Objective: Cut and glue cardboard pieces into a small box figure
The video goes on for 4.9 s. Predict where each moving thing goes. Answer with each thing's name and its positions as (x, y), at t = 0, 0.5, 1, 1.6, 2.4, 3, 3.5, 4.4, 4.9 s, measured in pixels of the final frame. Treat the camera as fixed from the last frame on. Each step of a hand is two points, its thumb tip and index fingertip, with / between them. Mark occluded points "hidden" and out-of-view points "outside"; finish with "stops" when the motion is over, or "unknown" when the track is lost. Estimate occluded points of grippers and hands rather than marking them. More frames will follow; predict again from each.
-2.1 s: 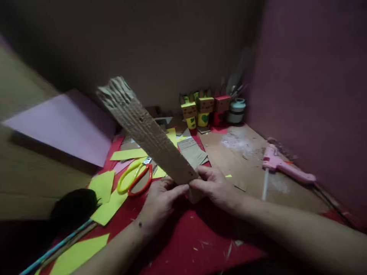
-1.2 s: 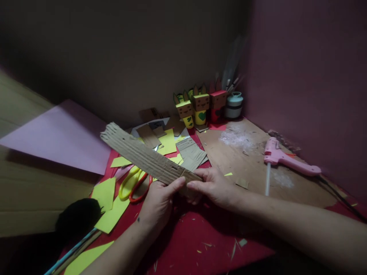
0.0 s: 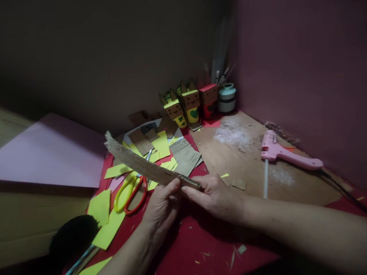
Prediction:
corrugated cardboard strip with ragged end: (148, 167) (148, 156) (150, 153) (148, 151) (133, 149) (135, 68) (129, 27) (122, 34) (126, 36)
left hand: (183, 178)/(183, 176) (185, 187)/(184, 192) (183, 185)/(183, 189) (191, 193)/(193, 196) (179, 187)/(185, 194) (162, 104)/(161, 104) (176, 107)/(171, 103) stops
right hand: (184, 189)/(195, 201) (184, 177)/(188, 182) (184, 178)/(189, 181) (179, 193)/(183, 189) (165, 202)/(173, 200) (194, 192)/(188, 196) (194, 196)/(194, 202) stops

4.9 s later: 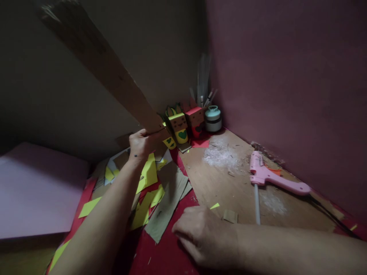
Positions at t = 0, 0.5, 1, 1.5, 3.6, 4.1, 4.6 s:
corrugated cardboard strip with ragged end: (109, 73) (83, 136) (150, 197) (158, 194) (160, 205) (159, 210) (157, 214)
left hand: (160, 133)/(157, 130) (128, 153)/(120, 164) (169, 224)/(176, 221) (166, 225)/(167, 233) unknown
right hand: (182, 238)/(181, 245) (184, 237)/(178, 243) (166, 239)/(168, 223) (173, 224)/(174, 216) (181, 260)/(194, 242) (181, 272)/(195, 249) (188, 265)/(196, 247)

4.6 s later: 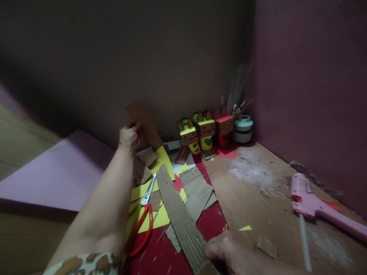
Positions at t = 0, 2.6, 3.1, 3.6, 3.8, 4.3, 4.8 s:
corrugated cardboard strip with ragged end: (180, 218) (182, 192) hidden hidden hidden hidden hidden
smooth cardboard strip with black print: (146, 125) (163, 203) (170, 192) (177, 193) (185, 206) (183, 199) (183, 202)
right hand: outside/(223, 269) (204, 240)/(199, 205) (198, 248)/(194, 218) (204, 242)/(193, 219) (204, 242)/(196, 232) (203, 239)/(197, 232) (202, 244)/(198, 230)

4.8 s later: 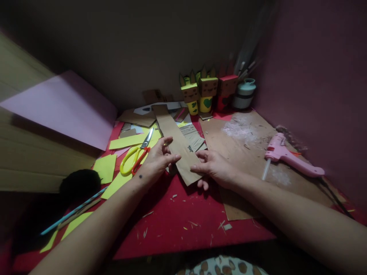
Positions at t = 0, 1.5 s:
smooth cardboard strip with black print: (177, 144) (163, 139)
left hand: (182, 155)/(174, 139) (163, 147)/(156, 133)

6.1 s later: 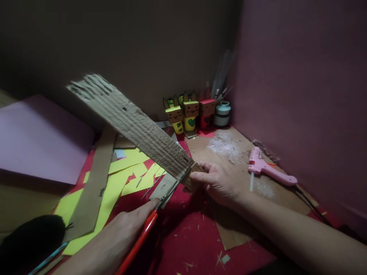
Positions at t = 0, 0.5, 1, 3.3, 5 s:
corrugated cardboard strip with ragged end: (135, 128) (137, 133) (148, 148) (152, 181) (152, 181)
scissors with red and yellow handles: hidden hidden (161, 212) (126, 217) (159, 207)
right hand: (190, 176)/(192, 173) (191, 178)/(192, 173) (188, 180)/(189, 177) (197, 186)/(194, 182) (195, 181)/(192, 174)

